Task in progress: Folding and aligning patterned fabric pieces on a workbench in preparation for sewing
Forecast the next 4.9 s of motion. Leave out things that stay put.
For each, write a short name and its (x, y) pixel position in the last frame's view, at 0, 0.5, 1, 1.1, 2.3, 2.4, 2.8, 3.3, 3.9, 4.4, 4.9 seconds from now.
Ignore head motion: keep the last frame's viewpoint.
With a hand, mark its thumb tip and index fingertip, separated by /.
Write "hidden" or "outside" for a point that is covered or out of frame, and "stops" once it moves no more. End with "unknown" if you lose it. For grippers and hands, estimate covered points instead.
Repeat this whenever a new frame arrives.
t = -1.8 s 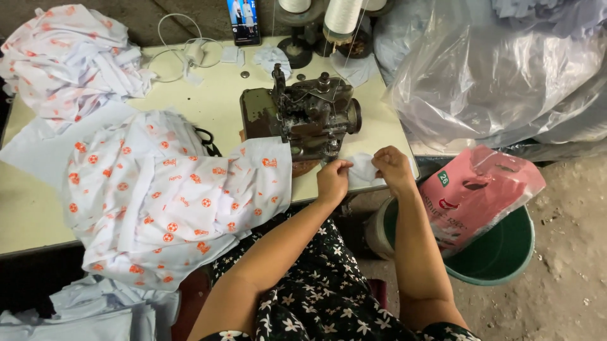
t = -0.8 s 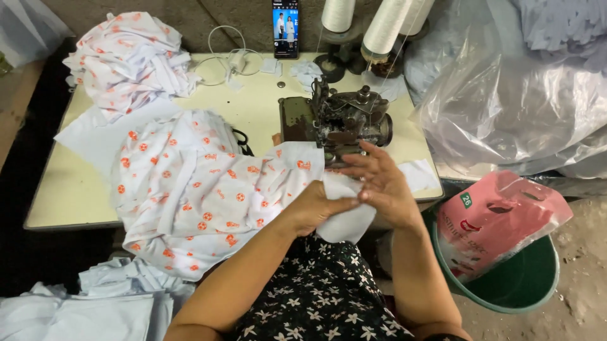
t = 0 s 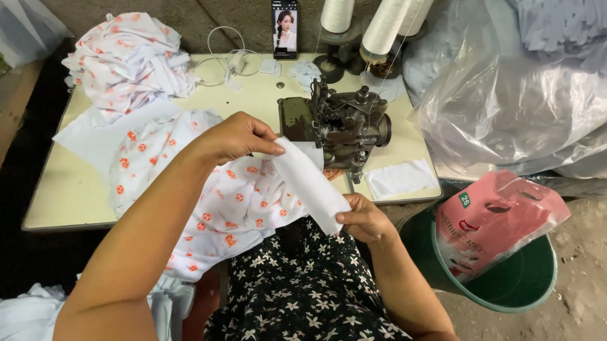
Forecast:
white fabric strip: (309, 185) (313, 182) (310, 175) (313, 177) (318, 197) (316, 197) (317, 215) (318, 189) (312, 176) (316, 173) (318, 164)
white fabric piece with orange print: (251, 199) (251, 199) (251, 199) (251, 199) (251, 199) (251, 199) (251, 183) (253, 181) (255, 178) (261, 171) (266, 164)
left hand: (282, 150)/(280, 146) (300, 146)/(294, 132) (302, 128)/(296, 122) (305, 129)/(300, 122) (314, 148)/(311, 140) (316, 152)/(313, 145) (338, 173)/(325, 149) (316, 174)/(325, 160) (318, 168)/(324, 157) (317, 167)/(323, 158) (329, 176)/(326, 159)
right hand: (335, 220)/(330, 212) (328, 228)/(328, 232) (327, 222)/(329, 225) (329, 224)/(329, 230) (322, 240)/(328, 230) (320, 241)/(324, 228) (317, 237)/(319, 229) (317, 212)/(316, 201) (330, 168)/(321, 165) (335, 169)/(325, 168) (333, 167)/(326, 168)

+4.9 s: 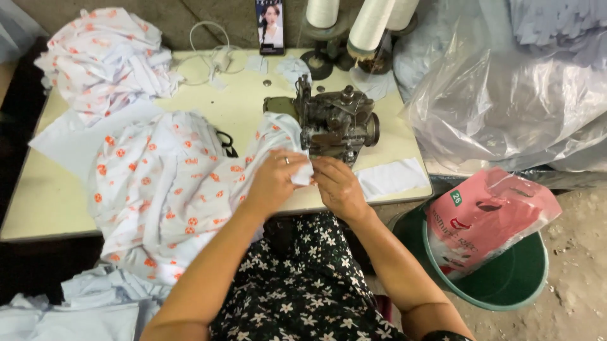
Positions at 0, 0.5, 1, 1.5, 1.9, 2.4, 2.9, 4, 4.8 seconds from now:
white fabric strip: (301, 169) (296, 138) (287, 121) (285, 128) (307, 172) (226, 117) (124, 49) hidden hidden
white fabric piece with orange print: (243, 172) (246, 167) (238, 169) (221, 178) (226, 202) (287, 200) (94, 62) (79, 62) (79, 62)
white fabric piece with orange print: hidden hidden hidden hidden hidden (133, 218) (133, 218) (137, 204) (125, 212)
left hand: (313, 181)/(310, 163) (305, 172)/(309, 166) (306, 164)/(308, 159) (285, 128)/(279, 114) (313, 189)/(313, 177) (282, 244)/(274, 190) (114, 103)/(40, 80) (38, 195)/(51, 196) (39, 188)/(35, 208)
right hand: (316, 172)/(309, 174) (319, 170)/(312, 172) (330, 184)/(323, 179) (293, 214)/(289, 204) (278, 226)/(281, 203) (277, 225)/(277, 214) (252, 239)/(249, 225) (236, 250)/(232, 237) (219, 234)/(215, 225)

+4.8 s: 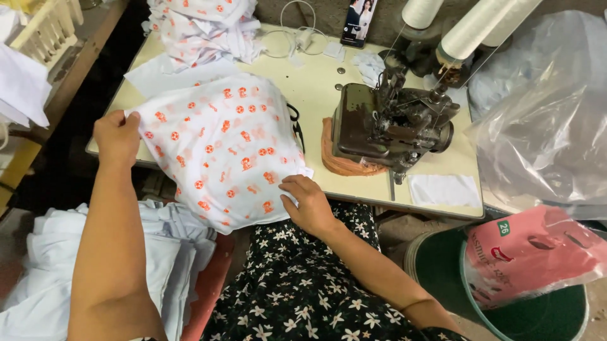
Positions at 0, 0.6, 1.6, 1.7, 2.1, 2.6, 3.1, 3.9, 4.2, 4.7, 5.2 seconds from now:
white fabric piece with orange print: (218, 150) (234, 150) (222, 217) (220, 205) (231, 155) (236, 139) (225, 157) (376, 224) (436, 224) (399, 235) (324, 238)
left hand: (134, 114)/(128, 130) (162, 135)/(162, 138) (131, 188)/(133, 184) (102, 153)/(103, 148) (163, 127)/(160, 130) (208, 161)/(205, 157) (196, 165)/(185, 154) (235, 155)/(216, 135) (299, 191)/(292, 171) (266, 235)/(252, 224) (322, 224)/(327, 229)
right hand: (282, 195)/(280, 186) (281, 196)/(279, 187) (313, 203)/(301, 196) (312, 174)/(305, 165) (285, 109)/(284, 90) (222, 183)/(219, 158) (240, 159)/(235, 155) (466, 212)/(462, 199) (464, 210)/(459, 212) (396, 219)/(396, 222) (334, 250)/(327, 231)

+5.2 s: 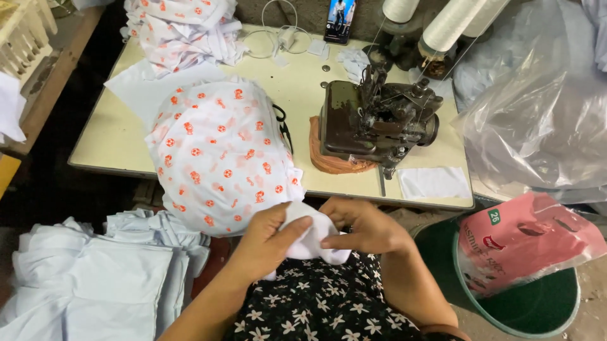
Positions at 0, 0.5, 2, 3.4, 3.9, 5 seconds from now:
white fabric piece with orange print: (308, 235) (221, 174) (231, 178) (320, 203) (314, 195) (307, 161)
left hand: (309, 222)/(315, 226) (229, 85)/(226, 80) (228, 115)/(232, 114) (259, 154)/(256, 148) (241, 165)/(233, 158) (339, 75)/(331, 69)
right hand: (322, 247)/(315, 228) (264, 200)/(267, 199) (276, 207)/(277, 206) (398, 207)/(401, 206) (399, 207)/(406, 209) (330, 172)/(338, 162)

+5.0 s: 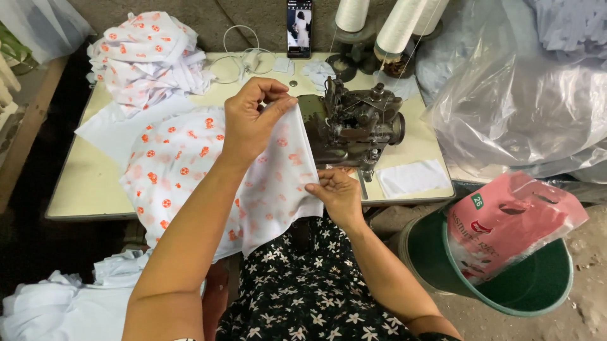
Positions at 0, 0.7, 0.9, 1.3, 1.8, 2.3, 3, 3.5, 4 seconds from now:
white fabric piece with orange print: (280, 180) (301, 197) (308, 205) (308, 218) (316, 208) (319, 196) (307, 180) (304, 166) (273, 170)
left hand: (293, 96)/(285, 91) (329, 145)/(326, 139) (333, 153)/(328, 148) (344, 166)/(336, 145) (336, 167)/(338, 152) (337, 158)/(333, 144) (316, 105)/(309, 94) (297, 80)/(292, 83) (236, 114)/(232, 116)
right hand: (306, 186)/(313, 175) (307, 210)/(304, 206) (312, 217)/(309, 216) (323, 218)/(317, 216) (326, 211)/(321, 208) (325, 206)/(320, 202) (326, 208)/(321, 201) (321, 201)/(314, 190) (302, 176)/(294, 171)

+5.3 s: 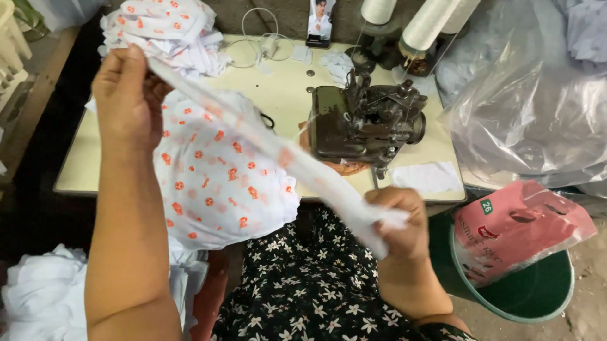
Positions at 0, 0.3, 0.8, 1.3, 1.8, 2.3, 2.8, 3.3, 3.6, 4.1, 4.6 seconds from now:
white fabric piece with orange print: (275, 152) (215, 207) (222, 197) (225, 192) (227, 186) (229, 186) (229, 186) (253, 191) (299, 190) (335, 191) (344, 185)
left hand: (136, 48)/(139, 66) (122, 130)/(121, 157) (220, 167)/(223, 150) (226, 160)/(223, 161) (229, 144)/(217, 146) (224, 147)/(225, 143) (227, 141)/(224, 138) (226, 136)/(224, 138) (251, 127)/(250, 129) (279, 140)/(281, 147) (283, 137)/(284, 136)
right hand: (379, 227)/(374, 216) (256, 316)/(238, 303) (255, 217)/(250, 208) (257, 210)/(252, 207) (257, 208)/(253, 206) (256, 207)/(252, 201) (259, 204)/(256, 191) (285, 222)/(286, 215) (349, 200)/(353, 195) (403, 189)/(407, 192) (412, 184)/(414, 189)

